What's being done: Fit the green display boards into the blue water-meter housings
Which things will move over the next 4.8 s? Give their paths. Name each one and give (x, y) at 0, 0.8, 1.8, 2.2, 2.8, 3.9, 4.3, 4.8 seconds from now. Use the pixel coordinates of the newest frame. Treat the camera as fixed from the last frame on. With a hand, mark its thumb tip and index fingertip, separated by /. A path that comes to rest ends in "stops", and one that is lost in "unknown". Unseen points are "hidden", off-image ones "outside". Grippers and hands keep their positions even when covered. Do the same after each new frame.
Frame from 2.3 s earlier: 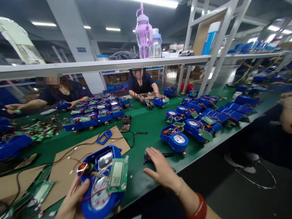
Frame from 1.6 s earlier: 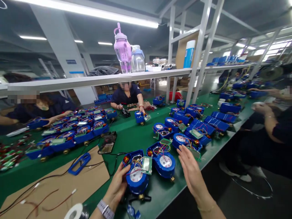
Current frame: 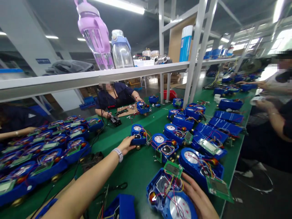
blue water meter with wired green display board: (120, 208) (120, 208) outside outside outside stops
blue water meter with wired green display board: (139, 135) (106, 159) stops
left hand: (134, 134)/(135, 135) (104, 185)/(111, 170) outside outside/(105, 201) (119, 218)/(129, 216) outside outside outside
right hand: (189, 183)/(179, 173) outside outside outside/(134, 218) outside (183, 159)/(182, 156) (176, 159)/(173, 159) (176, 170)/(176, 158)

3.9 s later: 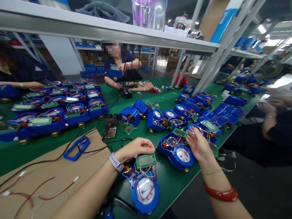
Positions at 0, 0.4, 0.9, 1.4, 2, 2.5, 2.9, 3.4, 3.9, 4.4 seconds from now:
right hand: (193, 128)/(190, 126) (187, 127)/(182, 127) (191, 129)/(189, 125) (191, 133)/(188, 129) stops

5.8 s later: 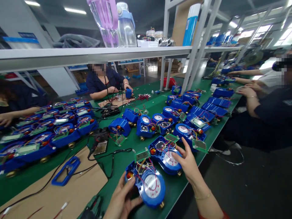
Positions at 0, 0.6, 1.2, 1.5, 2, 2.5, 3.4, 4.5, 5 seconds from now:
blue water meter with wired green display board: (147, 181) (152, 155) stops
blue water meter with wired green display board: (146, 127) (146, 127) (141, 133) (141, 138) (143, 132) (142, 130) stops
blue water meter with wired green display board: (130, 116) (130, 116) (130, 116) (130, 116) (130, 116) (130, 116) (130, 116) hidden (140, 115)
left hand: (135, 176)/(130, 168) (131, 153)/(129, 147) (137, 137)/(137, 134) (138, 145)/(137, 141) (139, 132)/(138, 132) (144, 139)/(143, 129) (139, 119)/(142, 124) unknown
right hand: (172, 151)/(181, 138) (183, 151)/(189, 142) (158, 127)/(156, 121) (147, 133)/(145, 130) (150, 137)/(157, 137) (144, 121)/(145, 121) (144, 113)/(143, 115) (151, 110)/(151, 114) (151, 111)/(150, 115)

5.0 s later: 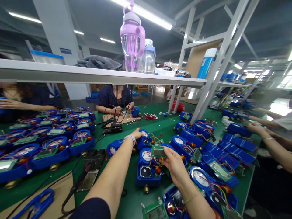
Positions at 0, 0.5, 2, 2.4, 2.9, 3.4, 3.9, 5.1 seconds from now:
blue water meter with wired green display board: (144, 139) (141, 139) (146, 137) (143, 139) (138, 141) stops
left hand: (143, 134)/(141, 133) (140, 134)/(137, 131) (157, 140)/(155, 137) (146, 138)/(143, 138) (133, 145)/(130, 140) (136, 146)/(133, 143) stops

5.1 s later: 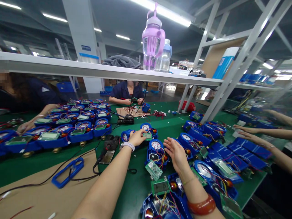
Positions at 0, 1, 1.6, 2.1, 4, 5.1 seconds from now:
blue water meter with wired green display board: (148, 131) (149, 132) (149, 131) (149, 131) (165, 130) (169, 133)
blue water meter with wired green display board: (128, 137) (128, 137) (128, 137) (128, 137) (134, 134) (132, 139)
left hand: (147, 137)/(145, 134) (147, 136)/(145, 134) (147, 136)/(144, 134) (147, 136)/(145, 134) (147, 137)/(147, 134) (125, 153)/(123, 153)
right hand: (171, 138)/(168, 139) (170, 138)/(168, 139) (169, 138)/(167, 138) (170, 139)/(168, 139) (160, 125)/(160, 126) (135, 135)/(135, 133)

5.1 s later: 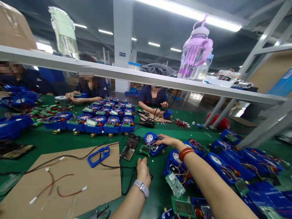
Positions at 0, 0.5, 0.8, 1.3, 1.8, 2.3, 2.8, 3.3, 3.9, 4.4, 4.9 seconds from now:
blue water meter with wired green display board: (154, 144) (158, 147) (159, 148) (156, 147) (158, 141) outside outside outside outside outside outside
left hand: (144, 155)/(142, 154) (155, 154)/(152, 149) (157, 158)/(153, 149) (153, 153)/(150, 145) (156, 157)/(151, 144) outside outside outside outside outside outside
right hand: (156, 140)/(156, 138) (162, 144)/(160, 142) (162, 146)/(160, 141) (159, 142)/(158, 137) (164, 135)/(164, 130) outside outside outside outside outside outside

